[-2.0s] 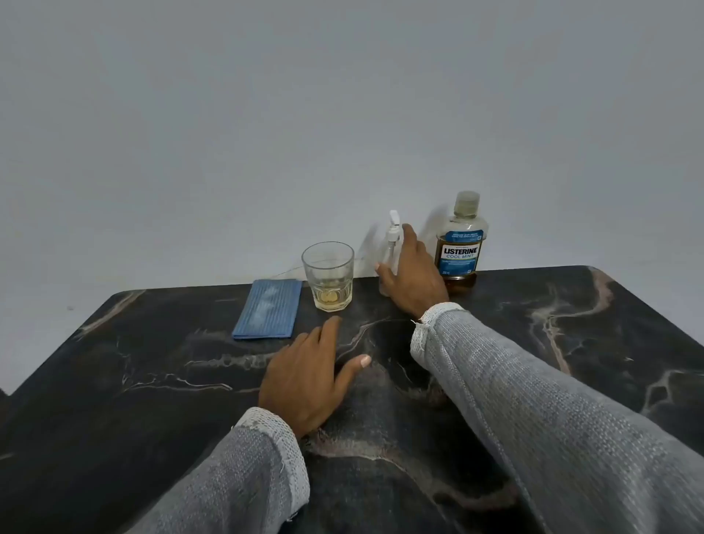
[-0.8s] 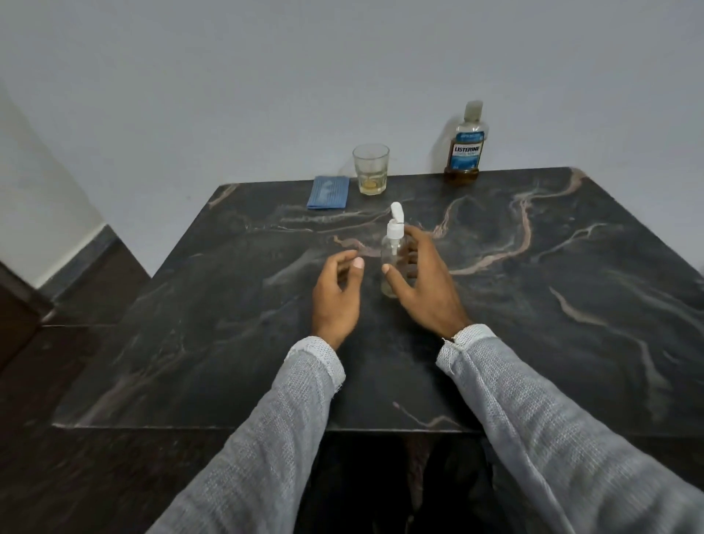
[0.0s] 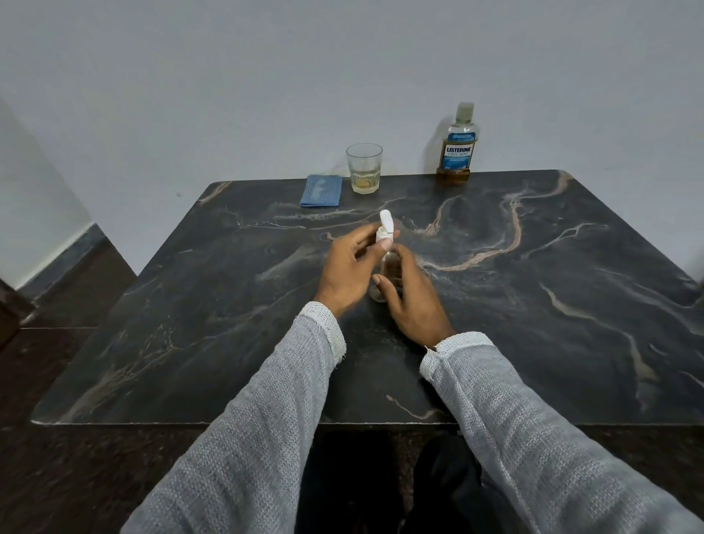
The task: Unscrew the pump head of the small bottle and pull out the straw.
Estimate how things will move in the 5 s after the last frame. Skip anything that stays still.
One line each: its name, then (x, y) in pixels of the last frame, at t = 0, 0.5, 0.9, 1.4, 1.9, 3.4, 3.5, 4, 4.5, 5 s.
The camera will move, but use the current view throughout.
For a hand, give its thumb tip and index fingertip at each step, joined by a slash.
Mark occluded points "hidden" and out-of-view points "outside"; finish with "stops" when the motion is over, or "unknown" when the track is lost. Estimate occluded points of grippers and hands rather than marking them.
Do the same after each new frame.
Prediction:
white pump head with straw: (385, 229) (390, 231) (390, 231) (389, 231) (392, 229) (396, 206) (393, 190) (336, 164) (324, 242) (326, 240)
left hand: (388, 242)/(393, 222) (395, 243)/(384, 227) (389, 256)/(384, 235) (390, 257)/(378, 233) (390, 257)/(376, 234) (390, 224)/(380, 206) (387, 209)/(375, 192) (344, 172)/(324, 172) (336, 241)/(319, 249) (335, 243)/(315, 251)

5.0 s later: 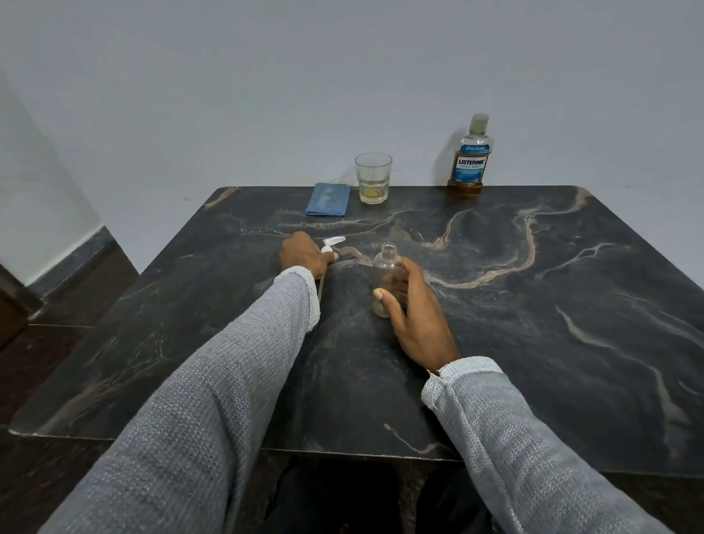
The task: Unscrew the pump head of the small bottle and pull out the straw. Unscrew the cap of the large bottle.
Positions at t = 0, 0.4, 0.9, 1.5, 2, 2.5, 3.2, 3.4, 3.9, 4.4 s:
white pump head with straw: (327, 252) (329, 255) (329, 257) (351, 266) stops
large Listerine bottle: (471, 161) (471, 161) (471, 161) (471, 161) (467, 158) (469, 163) (484, 226) (487, 254) (488, 290) (484, 286)
translucent Listerine cap: (479, 123) (479, 123) (479, 123) (479, 123) (475, 120) (476, 128) (503, 173) (508, 199) (510, 236) (511, 230)
left hand: (338, 254)/(317, 261) (338, 252)/(319, 268) (340, 251)/(318, 247) (385, 196)/(370, 179) (414, 183)/(403, 165) (419, 189)/(409, 172) (387, 209)/(376, 193) (363, 239)/(351, 224) (395, 303)/(397, 294) (492, 313)/(459, 270)
right hand: (377, 291)/(393, 258) (376, 291)/(393, 258) (382, 281)/(404, 254) (455, 194)/(475, 185) (465, 144)/(479, 109) (475, 133)/(470, 124) (489, 182)/(482, 166) (492, 205)/(484, 187) (492, 241)/(482, 218) (484, 237)/(485, 208)

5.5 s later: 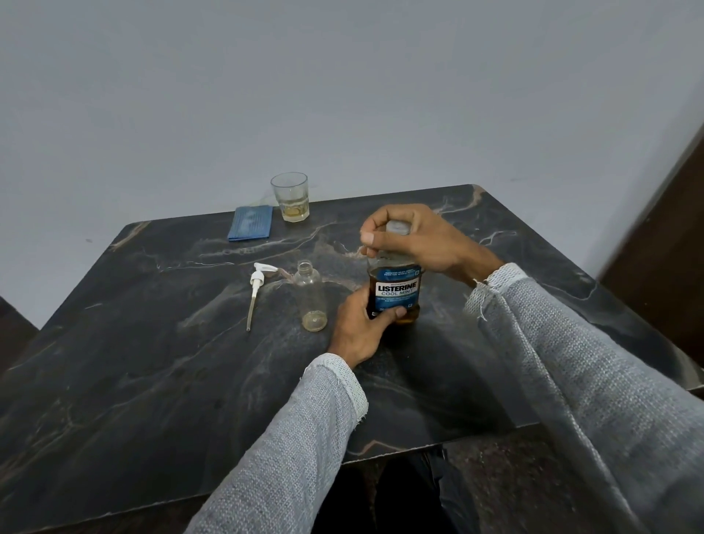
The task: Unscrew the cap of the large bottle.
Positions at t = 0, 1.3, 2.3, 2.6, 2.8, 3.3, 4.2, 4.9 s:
right hand: (365, 239)/(364, 240) (359, 213)/(381, 204) (357, 229)/(374, 224) (362, 226)/(389, 220) (367, 232)/(377, 222) (372, 232)/(388, 207) (370, 231)/(388, 199) (377, 230)/(397, 214)

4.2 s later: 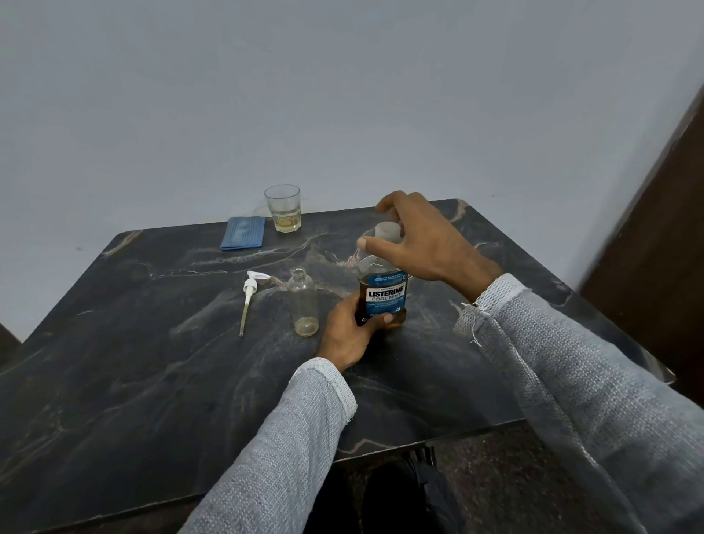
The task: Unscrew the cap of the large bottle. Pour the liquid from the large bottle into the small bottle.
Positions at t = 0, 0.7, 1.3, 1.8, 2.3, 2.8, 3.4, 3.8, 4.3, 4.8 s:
large Listerine bottle: (383, 291) (383, 290) (384, 288) (383, 288) (382, 287) (383, 287) (383, 288) (383, 288) (374, 279) (356, 265)
translucent Listerine cap: (387, 232) (386, 234) (434, 204) (471, 266) (464, 290) (463, 292) (463, 292) (463, 292) (463, 292) hidden
left hand: (390, 315)/(378, 290) (392, 314)/(379, 290) (391, 316)/(381, 292) (389, 316)/(378, 290) (389, 315)/(377, 291) (390, 318)/(374, 290) (322, 342)/(320, 340) (316, 318)/(286, 292) (314, 324)/(300, 299) (310, 321)/(297, 296)
right hand: (361, 238)/(378, 208) (368, 237)/(386, 223) (421, 201)/(425, 192) (462, 266)/(475, 260) (457, 292)/(469, 277) (451, 295)/(472, 274) (376, 293)/(402, 255) (370, 291)/(393, 255) (363, 289)/(379, 248) (349, 282)/(352, 235)

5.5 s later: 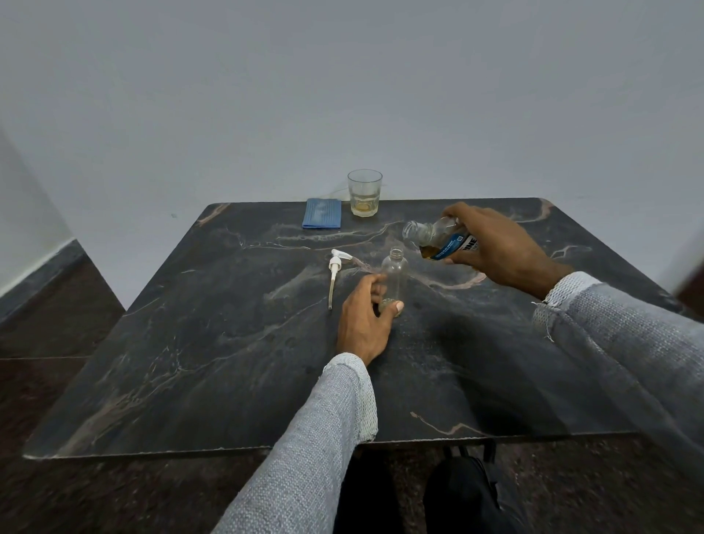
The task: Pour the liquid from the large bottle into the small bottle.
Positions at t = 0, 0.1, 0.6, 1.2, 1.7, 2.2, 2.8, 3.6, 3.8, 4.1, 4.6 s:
large Listerine bottle: (449, 241) (449, 241) (446, 239) (446, 239) (449, 232) (452, 227) stops
right hand: (445, 259)/(446, 214) (445, 259)/(444, 215) (445, 256)/(440, 213) (446, 254)/(438, 212) (450, 248)/(442, 205) (454, 244)/(445, 200) stops

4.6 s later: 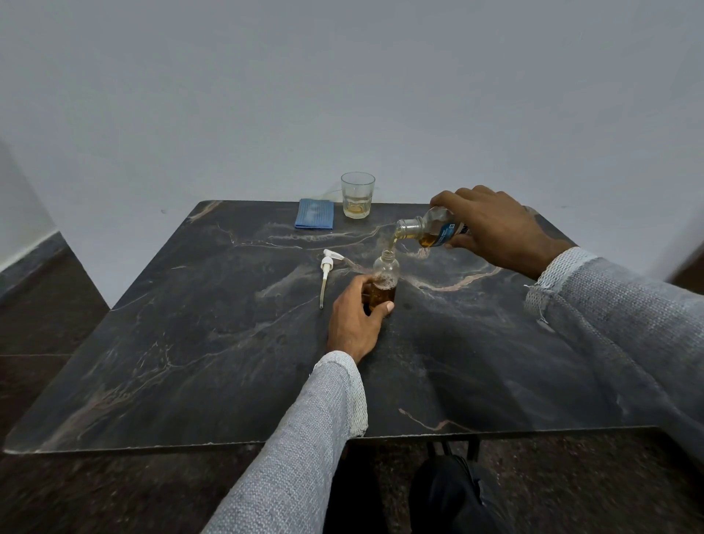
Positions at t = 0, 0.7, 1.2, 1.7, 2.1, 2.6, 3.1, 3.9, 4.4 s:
large Listerine bottle: (442, 228) (443, 225) (443, 225) (442, 223) (443, 222) (441, 225) (456, 257) (484, 270) (483, 270)
right hand: (444, 243)/(436, 202) (444, 241)/(434, 200) (445, 240)/(435, 199) (444, 236)/(433, 195) (445, 235)/(434, 193) (442, 237)/(433, 196) (445, 258)/(463, 226) (477, 268)/(486, 246) (474, 281)/(484, 253)

